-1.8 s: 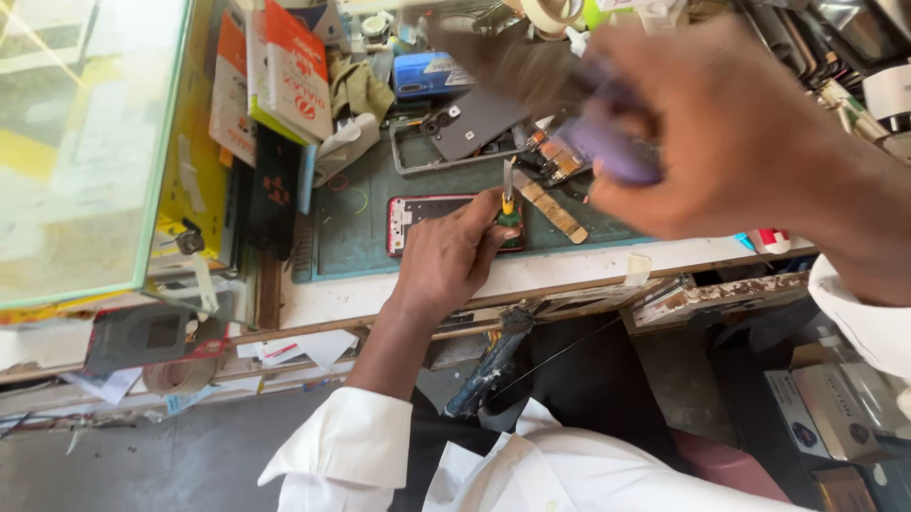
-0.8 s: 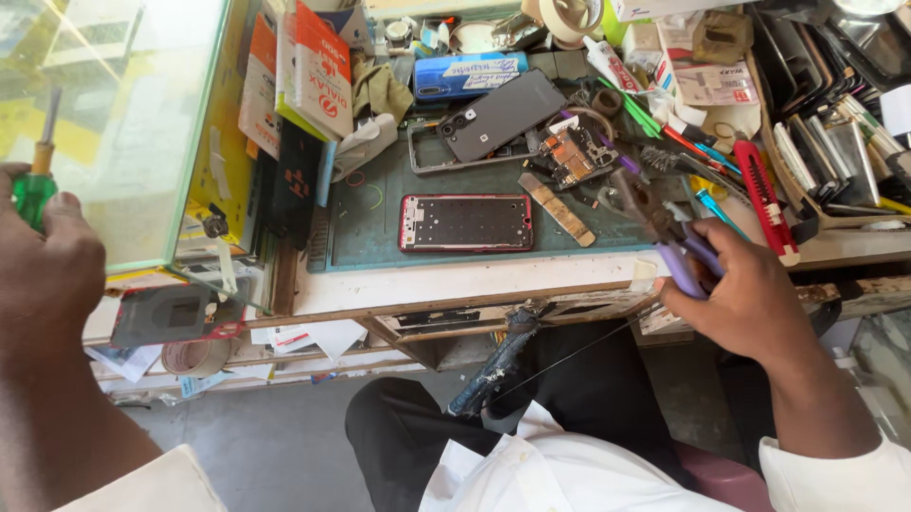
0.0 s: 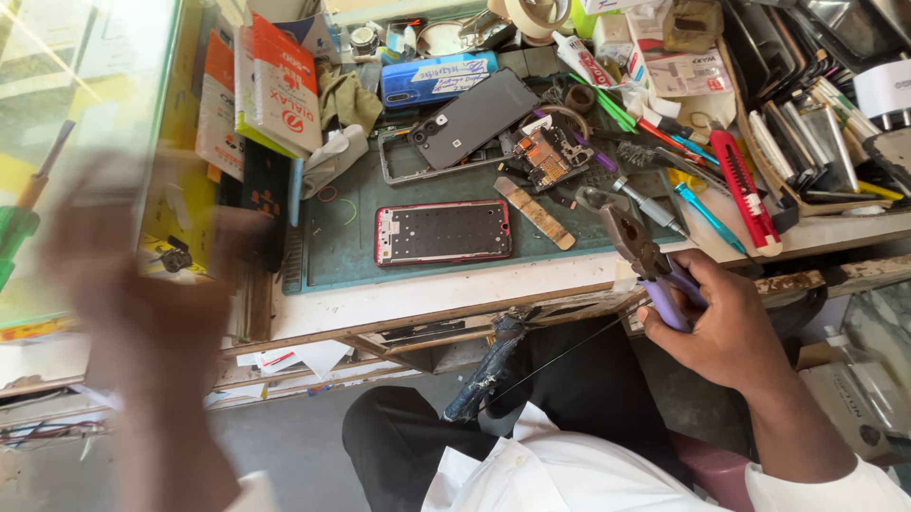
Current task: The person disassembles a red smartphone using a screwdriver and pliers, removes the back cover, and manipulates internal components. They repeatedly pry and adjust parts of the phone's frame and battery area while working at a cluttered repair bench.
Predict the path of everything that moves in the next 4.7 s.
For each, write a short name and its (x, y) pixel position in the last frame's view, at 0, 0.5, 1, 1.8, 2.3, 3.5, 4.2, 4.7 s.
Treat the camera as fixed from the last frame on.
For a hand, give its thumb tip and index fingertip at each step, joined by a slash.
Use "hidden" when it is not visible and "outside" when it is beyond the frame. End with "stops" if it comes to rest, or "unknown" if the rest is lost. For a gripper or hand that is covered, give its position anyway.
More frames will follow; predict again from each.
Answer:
red smartphone frame: (443, 233) (437, 234) (408, 210) (397, 365) (434, 379) (460, 391) (474, 394) (471, 395)
purple-handled pliers: (653, 267) (649, 282) (559, 237) (465, 191) (396, 248) stops
tape-wrapped metal pry blade: (535, 213) (535, 213) (535, 213) (535, 213) (535, 213) (498, 201) (517, 215) (514, 214)
left hand: (239, 243)/(190, 207) (448, 278)/(452, 194) (390, 202)/(390, 177) (369, 351)/(378, 331) (407, 364)/(415, 344) (433, 372)/(444, 353) (450, 370)/(463, 353) (447, 371)/(460, 352)
right hand: (640, 314)/(663, 265) (643, 326)/(659, 272) (576, 284)/(591, 223) (501, 239)/(489, 172) (430, 283)/(401, 217) (506, 255)/(513, 246) (566, 210)/(556, 214) (568, 210)/(552, 205)

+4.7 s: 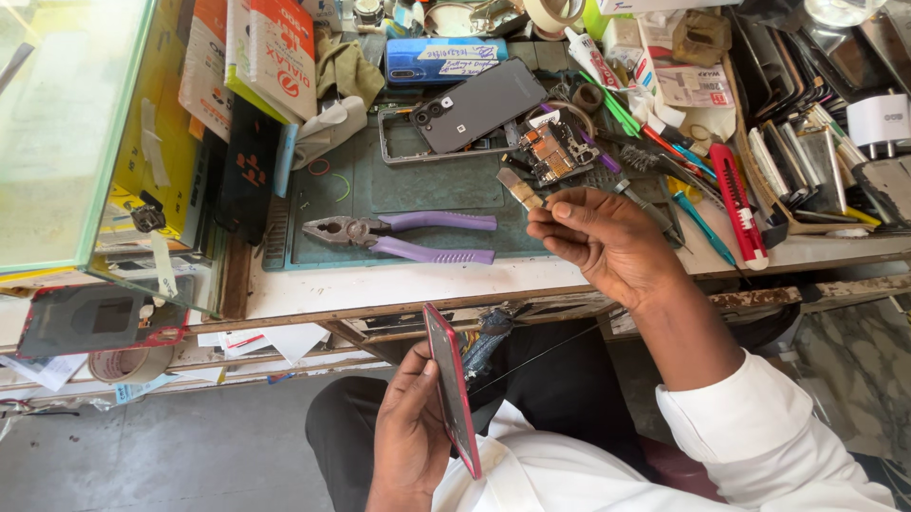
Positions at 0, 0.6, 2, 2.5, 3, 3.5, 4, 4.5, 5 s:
red smartphone frame: (451, 390) (410, 398) (421, 398) (424, 399) (427, 403) (428, 403) (437, 400) stops
tape-wrapped metal pry blade: (531, 202) (537, 198) (539, 201) (539, 201) (537, 202) (535, 202) (525, 184) (531, 193) (533, 196)
left hand: (429, 364)/(444, 345) (374, 372)/(451, 342) (333, 382)/(467, 324) (343, 375)/(471, 325) (346, 373)/(475, 328) (349, 373)/(478, 332) (362, 370)/(485, 331) (369, 367)/(489, 332) (371, 364)/(487, 328)
right hand: (565, 209)/(550, 203) (557, 224)/(560, 214) (565, 231)/(572, 219) (565, 232)/(571, 221) (570, 227)/(577, 215) (556, 221)/(553, 210) (529, 212)/(534, 208) (538, 209)/(542, 197) (550, 219)/(540, 207)

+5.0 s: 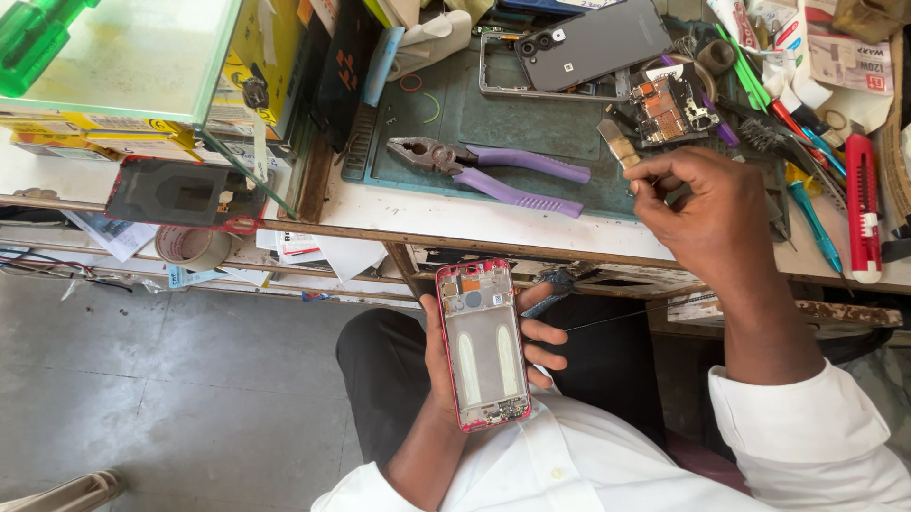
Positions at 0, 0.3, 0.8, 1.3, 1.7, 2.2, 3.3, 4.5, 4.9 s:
red smartphone frame: (484, 344) (484, 346) (486, 348) (494, 353) (501, 355) (518, 360) (543, 351) (543, 333) (516, 360)
left hand: (420, 297)/(543, 287) (421, 297)/(540, 287) (425, 299)/(541, 289) (440, 304)/(541, 291) (447, 300)/(540, 289) (461, 303)/(550, 307) (526, 323)/(543, 299) (519, 323)/(533, 310) (497, 348)/(518, 315)
right hand: (640, 185)/(633, 170) (636, 192)/(634, 178) (628, 189)/(625, 173) (626, 188)/(617, 160) (638, 233)/(634, 214) (559, 315)/(550, 274) (586, 313)/(580, 280) (579, 345)/(585, 314) (512, 419)/(502, 401)

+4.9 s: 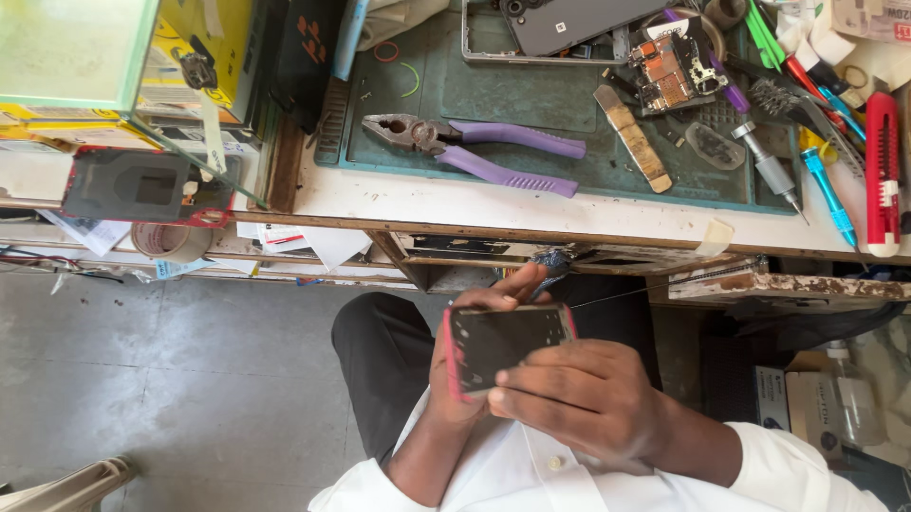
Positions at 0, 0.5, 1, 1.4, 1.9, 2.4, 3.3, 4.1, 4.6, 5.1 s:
red smartphone frame: (510, 350) (498, 337) (532, 323) (527, 331) (522, 340) (523, 341) (524, 313) (534, 307) (553, 313) (572, 315)
left hand: (490, 338)/(511, 302) (477, 314)/(502, 279) (496, 299)/(498, 283) (487, 294)/(492, 288) (484, 296)/(494, 294) (485, 297)/(493, 297) (513, 315)/(493, 258) (518, 321)/(514, 306) (527, 337)/(524, 280) (531, 328)/(551, 290)
right hand: (507, 410)/(496, 393) (501, 387)/(496, 331) (566, 318)/(539, 296) (554, 327)/(531, 305) (545, 340)/(529, 315) (546, 338)/(530, 315) (551, 328)/(543, 297) (549, 321)/(547, 299) (548, 329)/(546, 306) (554, 329)/(547, 312)

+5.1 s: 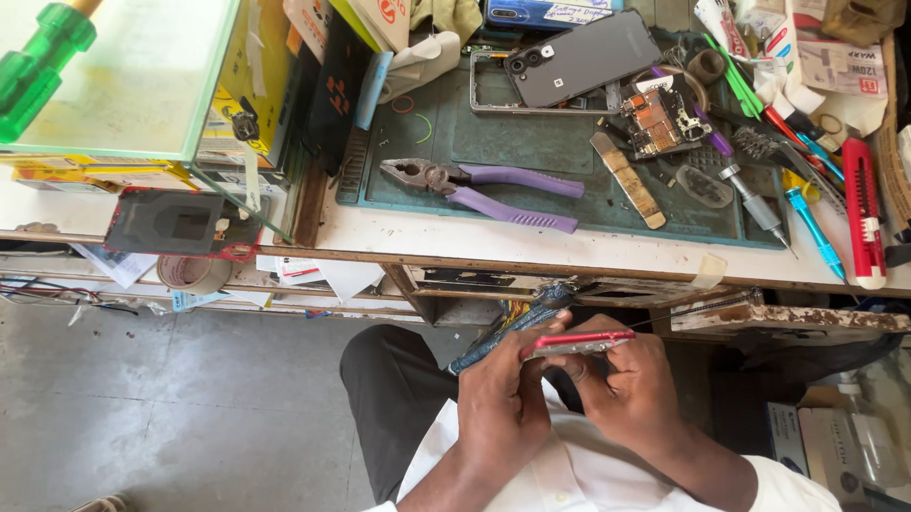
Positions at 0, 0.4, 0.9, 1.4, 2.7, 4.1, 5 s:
red smartphone frame: (576, 346) (567, 326) (562, 326) (557, 317) (260, 99) (90, 14) (70, 13)
left hand: (537, 358)/(555, 320) (528, 349)/(545, 297) (535, 348)/(533, 293) (534, 342)/(525, 298) (251, 205)/(187, 99) (87, 10)/(95, 2) (178, 13)/outside
right hand: (559, 359)/(552, 343) (556, 342)/(554, 323) (571, 334)/(557, 315) (580, 313)/(558, 299) (512, 229)/(528, 176) (511, 235)/(536, 169) (508, 240)/(527, 178)

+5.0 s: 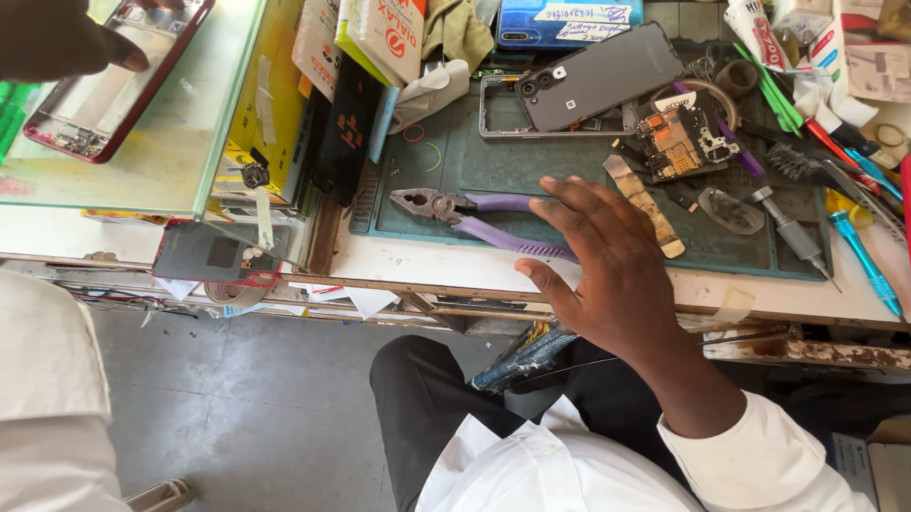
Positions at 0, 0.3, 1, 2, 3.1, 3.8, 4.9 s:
red smartphone frame: (121, 71) (125, 71) (108, 34) (142, 64) stops
left hand: (210, 62)/(170, 23) (214, 70)/(155, 17) (135, 12)/outside (185, 103)/(185, 26) (209, 100)/(189, 49) (202, 107)/(154, 73) (219, 121)/(143, 64)

